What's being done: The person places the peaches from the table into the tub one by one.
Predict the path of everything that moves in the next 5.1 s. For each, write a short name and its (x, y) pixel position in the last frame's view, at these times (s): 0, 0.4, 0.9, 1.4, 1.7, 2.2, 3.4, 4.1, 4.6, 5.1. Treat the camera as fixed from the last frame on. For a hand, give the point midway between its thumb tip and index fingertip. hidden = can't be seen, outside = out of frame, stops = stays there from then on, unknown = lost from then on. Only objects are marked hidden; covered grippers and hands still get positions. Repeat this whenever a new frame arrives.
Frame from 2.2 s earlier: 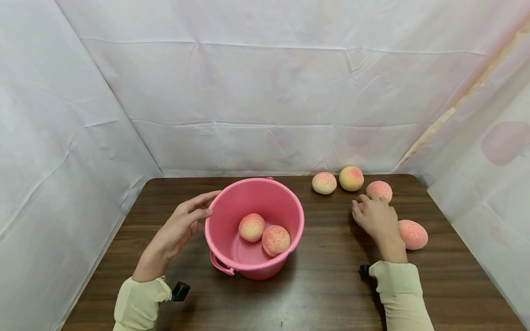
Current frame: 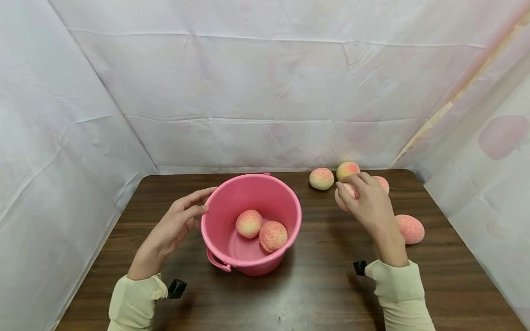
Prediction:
pink-speckled cream peach: (347, 196) (346, 194) (338, 196) (323, 198) (315, 199) (300, 202) (258, 227) (249, 249) stops
right hand: (341, 186) (340, 183) (330, 183) (314, 186) (305, 189) (287, 196) (242, 234) (237, 261) (235, 266) (237, 258)

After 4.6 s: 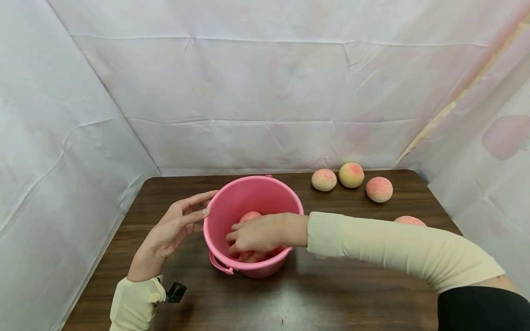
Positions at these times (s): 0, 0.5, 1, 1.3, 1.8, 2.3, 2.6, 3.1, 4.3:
right hand: (237, 268) (239, 260) (238, 264) (238, 264) (238, 265) (235, 260) (238, 264) (240, 266) (230, 246)

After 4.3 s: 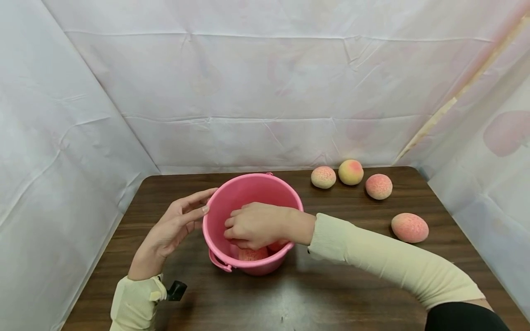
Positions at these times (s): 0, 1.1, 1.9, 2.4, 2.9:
right hand: (229, 245) (243, 216) (270, 178) (294, 166) (312, 162)

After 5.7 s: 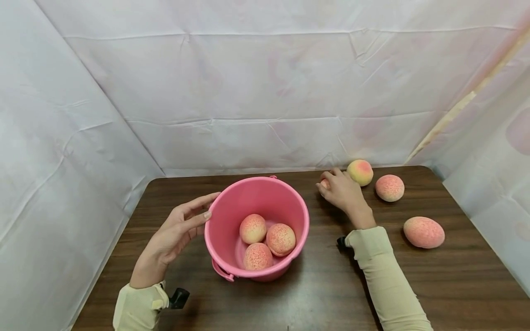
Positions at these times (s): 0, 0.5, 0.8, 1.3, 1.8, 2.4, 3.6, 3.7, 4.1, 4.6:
pink-speckled cream peach: (331, 183) (330, 182) (328, 180) (325, 176) (319, 174) (306, 174) (274, 199) (274, 200) (274, 204) (272, 210)
right hand: (320, 183) (318, 182) (316, 180) (313, 176) (306, 171) (292, 173) (259, 209) (259, 211) (260, 216) (261, 224)

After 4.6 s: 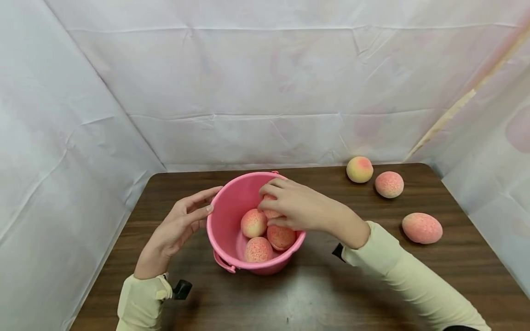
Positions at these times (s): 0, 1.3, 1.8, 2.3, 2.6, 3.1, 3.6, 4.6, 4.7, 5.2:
right hand: (263, 220) (263, 227) (261, 226) (257, 225) (254, 223) (249, 209) (258, 190) (301, 176) (306, 173) (331, 162)

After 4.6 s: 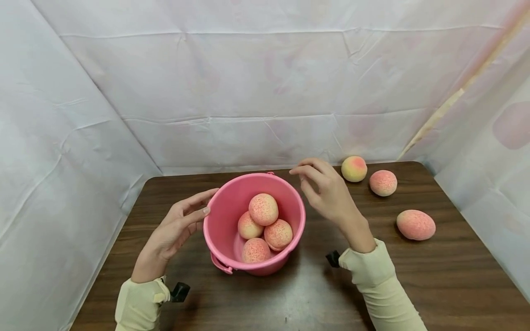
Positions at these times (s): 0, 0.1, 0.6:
right hand: (296, 176) (301, 173) (326, 162)

